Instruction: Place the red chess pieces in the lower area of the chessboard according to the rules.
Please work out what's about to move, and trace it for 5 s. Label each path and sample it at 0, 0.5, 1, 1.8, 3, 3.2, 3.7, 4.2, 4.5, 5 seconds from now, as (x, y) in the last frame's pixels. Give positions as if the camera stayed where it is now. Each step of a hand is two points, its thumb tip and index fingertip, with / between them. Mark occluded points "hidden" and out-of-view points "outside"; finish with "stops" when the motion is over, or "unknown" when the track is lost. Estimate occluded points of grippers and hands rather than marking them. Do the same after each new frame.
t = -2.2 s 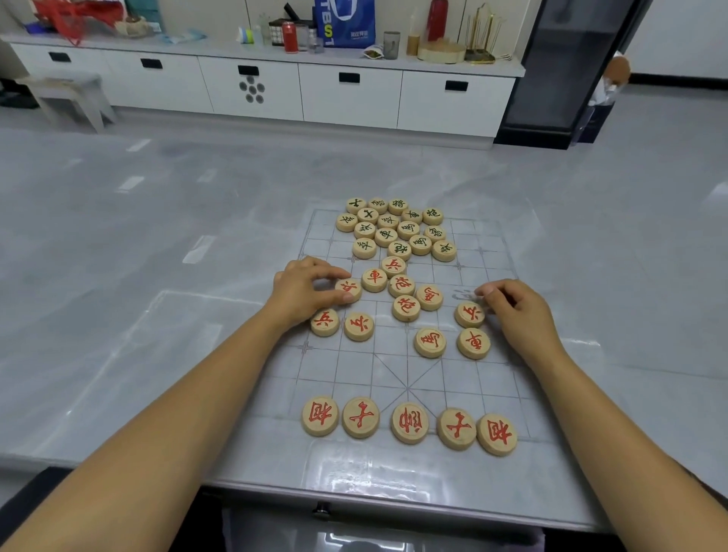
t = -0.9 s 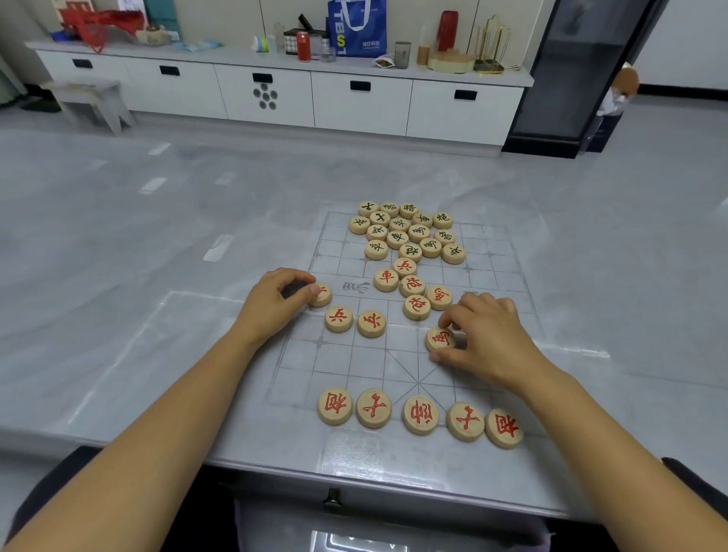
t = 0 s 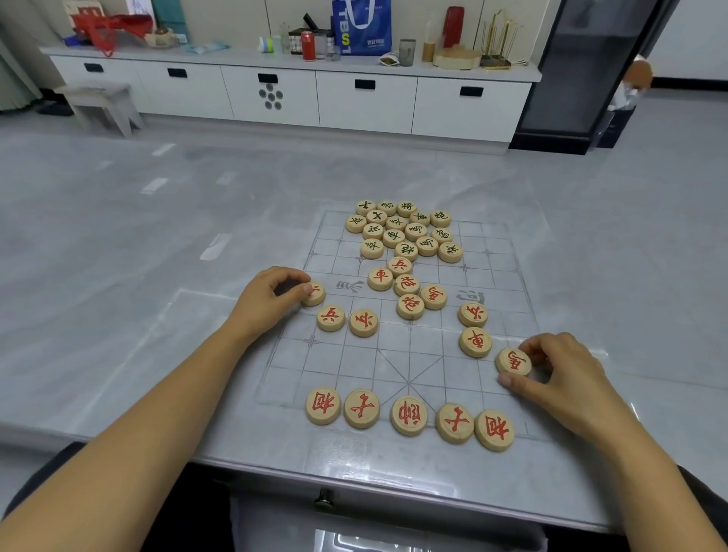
red horse chess piece: (513, 363) (512, 361) (513, 362) (534, 362) (535, 433) stops
red horse chess piece: (432, 296) (432, 296) (432, 296) (274, 368) (283, 402) stops
left hand: (311, 284)/(312, 278) (350, 261)/(354, 251) (423, 283)/(422, 264) (286, 385)/(289, 360) (283, 423)/(297, 374) (282, 423)/(297, 372) (279, 427)/(297, 376) (279, 430)/(297, 374) (279, 434)/(297, 373) (277, 413)/(293, 368)
right hand: (495, 376)/(515, 354) (498, 377)/(508, 349) (497, 376)/(507, 348) (523, 377)/(524, 353) (522, 465)/(532, 424) (515, 471)/(525, 419) (543, 487)/(527, 402) (542, 493)/(531, 422) (534, 487)/(529, 421) (548, 395)/(533, 401)

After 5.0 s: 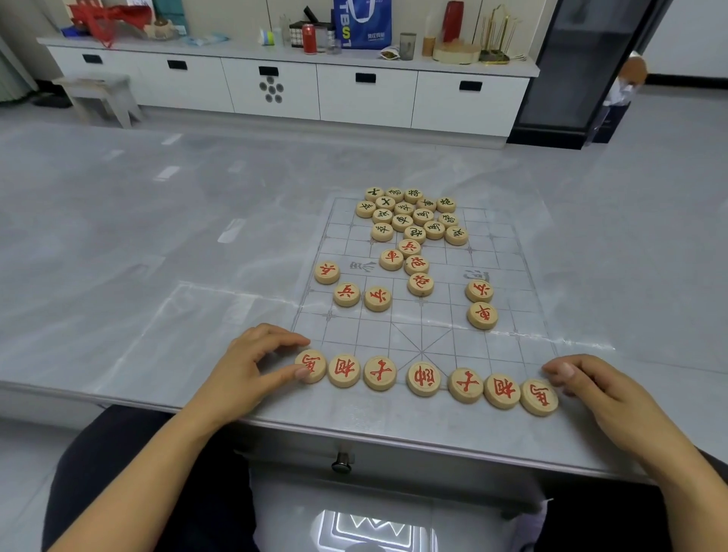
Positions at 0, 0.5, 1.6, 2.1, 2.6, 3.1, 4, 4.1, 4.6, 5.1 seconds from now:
red chariot chess piece: (482, 315) (482, 315) (529, 329) (532, 331) (534, 334) (562, 368) (577, 400) stops
red chariot chess piece: (391, 259) (391, 259) (391, 259) (387, 260) (280, 330) (279, 346) (276, 365) stops
left hand: (308, 371)/(319, 335) (287, 333)/(298, 324) (355, 269)/(359, 255) (391, 258)/(391, 242) (298, 340)/(285, 323) (292, 362)/(302, 323) (280, 388)/(293, 336) stops
right hand: (552, 356)/(537, 364) (545, 356)/(540, 358) (520, 340)/(524, 313) (519, 342)/(530, 323) (523, 349)/(533, 330) (554, 393)/(553, 359) (569, 426)/(562, 386) (569, 426)/(564, 379) (556, 430)/(564, 380) (566, 425)/(565, 390)

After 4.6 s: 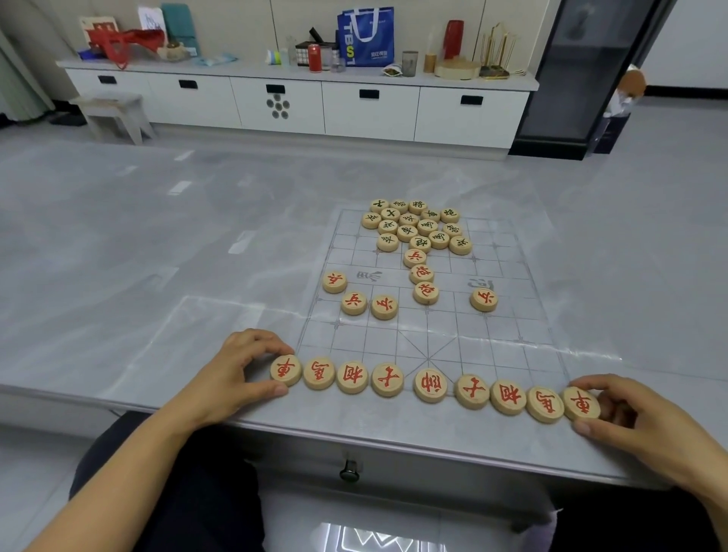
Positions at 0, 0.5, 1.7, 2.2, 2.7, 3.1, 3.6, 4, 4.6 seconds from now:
red soldier chess piece: (334, 281) (334, 281) (334, 281) (334, 281) (334, 281) (334, 280) (343, 279) (352, 258) (352, 258)
red soldier chess piece: (354, 303) (354, 303) (354, 303) (354, 303) (354, 303) (354, 303) (357, 294) (358, 286) (358, 275)
red cannon chess piece: (422, 274) (422, 274) (422, 274) (422, 274) (422, 274) (419, 273) (507, 284) (514, 297) (522, 333)
left hand: (287, 392)/(302, 346) (287, 392)/(301, 344) (287, 358)/(291, 331) (290, 394)/(302, 342) (307, 300)/(311, 291) (337, 293)/(338, 267) (362, 302)/(351, 261) (401, 301)/(415, 278) (431, 298)/(438, 286)
right hand: (562, 435)/(568, 385) (572, 431)/(570, 396) (590, 365)/(595, 363) (597, 430)/(568, 372) (480, 290)/(481, 285) (409, 270)/(429, 268) (498, 274)/(513, 274) (507, 306)/(506, 287) (511, 350)/(515, 322)

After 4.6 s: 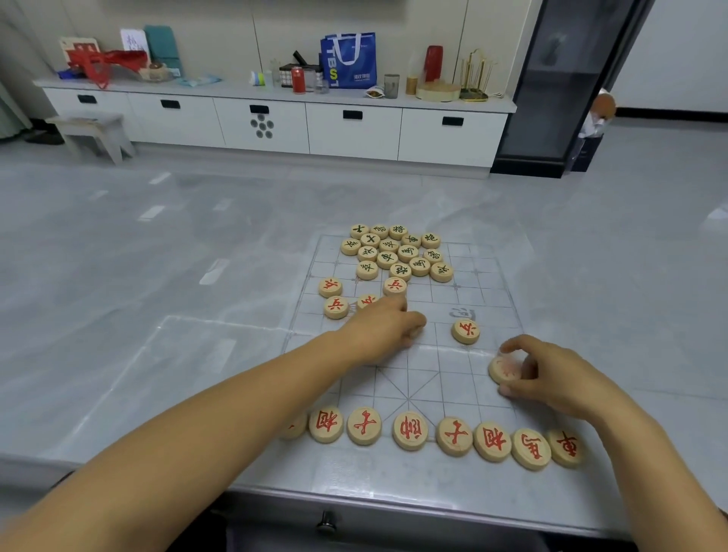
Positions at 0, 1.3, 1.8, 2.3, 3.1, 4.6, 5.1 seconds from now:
red soldier chess piece: (465, 331) (465, 331) (465, 331) (465, 331) (465, 331) (465, 331) (500, 325)
red cannon chess piece: (505, 369) (505, 372) (506, 374) (506, 372) (523, 358) (508, 373) (508, 373)
red cannon chess piece: (412, 328) (311, 355) stops
left hand: (412, 331)/(419, 317) (326, 364)/(317, 328) (315, 372)/(313, 335) (315, 372)/(311, 343) (310, 376)/(312, 342) (311, 320)/(311, 308) (338, 311)/(337, 297)
right hand: (495, 386)/(498, 356) (498, 389)/(497, 361) (501, 386)/(498, 361) (501, 383)/(498, 358) (517, 366)/(516, 336) (465, 325)/(482, 313) (487, 328)/(482, 321)

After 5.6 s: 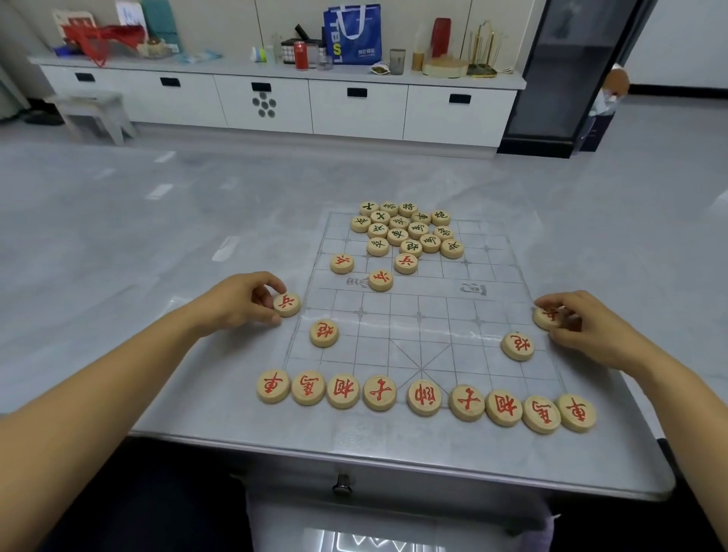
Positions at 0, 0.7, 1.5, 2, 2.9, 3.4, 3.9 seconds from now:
red soldier chess piece: (287, 304) (296, 305) stops
red soldier chess piece: (547, 316) (548, 322) (544, 321) (542, 323) (560, 309) (544, 322) (543, 323)
left hand: (283, 318)/(288, 295) (303, 315)/(299, 295) (292, 315)/(302, 290) (298, 313)/(306, 286) (297, 311)/(304, 290) (297, 311)/(307, 285) (300, 310)/(306, 292)
right hand: (548, 330)/(535, 305) (548, 331)/(536, 303) (541, 334)/(540, 310) (540, 337)/(539, 309) (556, 318)/(558, 296) (543, 336)/(541, 306) (541, 337)/(536, 310)

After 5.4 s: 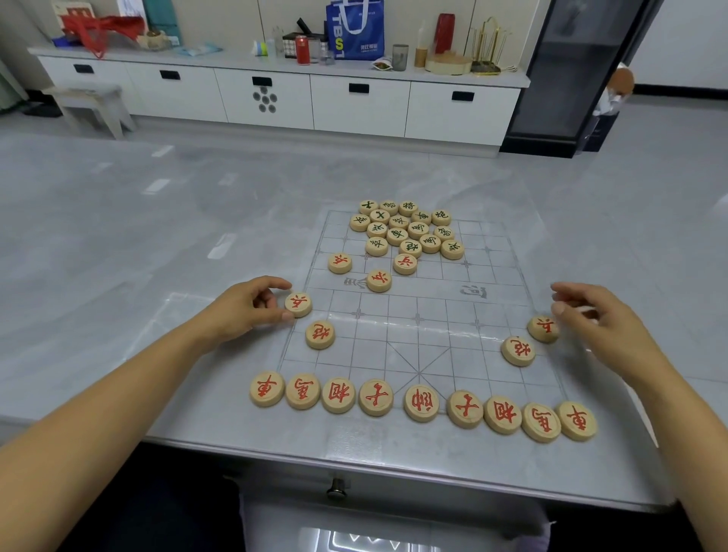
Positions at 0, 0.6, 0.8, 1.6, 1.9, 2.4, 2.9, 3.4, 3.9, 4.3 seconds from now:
red soldier chess piece: (340, 263) (340, 263) (340, 263) (342, 265) (346, 270) (354, 305) (353, 310) stops
red soldier chess piece: (379, 281) (372, 280) (397, 290) (477, 321) stops
left hand: (294, 310)/(295, 286) (285, 306)/(287, 286) (285, 301)/(287, 287) (335, 268)/(346, 251) (347, 275)/(349, 251) (354, 307)/(363, 285) (353, 321)/(366, 285) (355, 318)/(360, 292) (358, 319)/(360, 291) (362, 318)/(360, 290)
right hand: (546, 301)/(539, 283) (362, 274)/(379, 258) (391, 284)/(390, 275) (477, 326)/(465, 301) (469, 324)/(473, 292) (468, 320)/(469, 298) (471, 323)/(469, 296) (465, 322)/(479, 307) stops

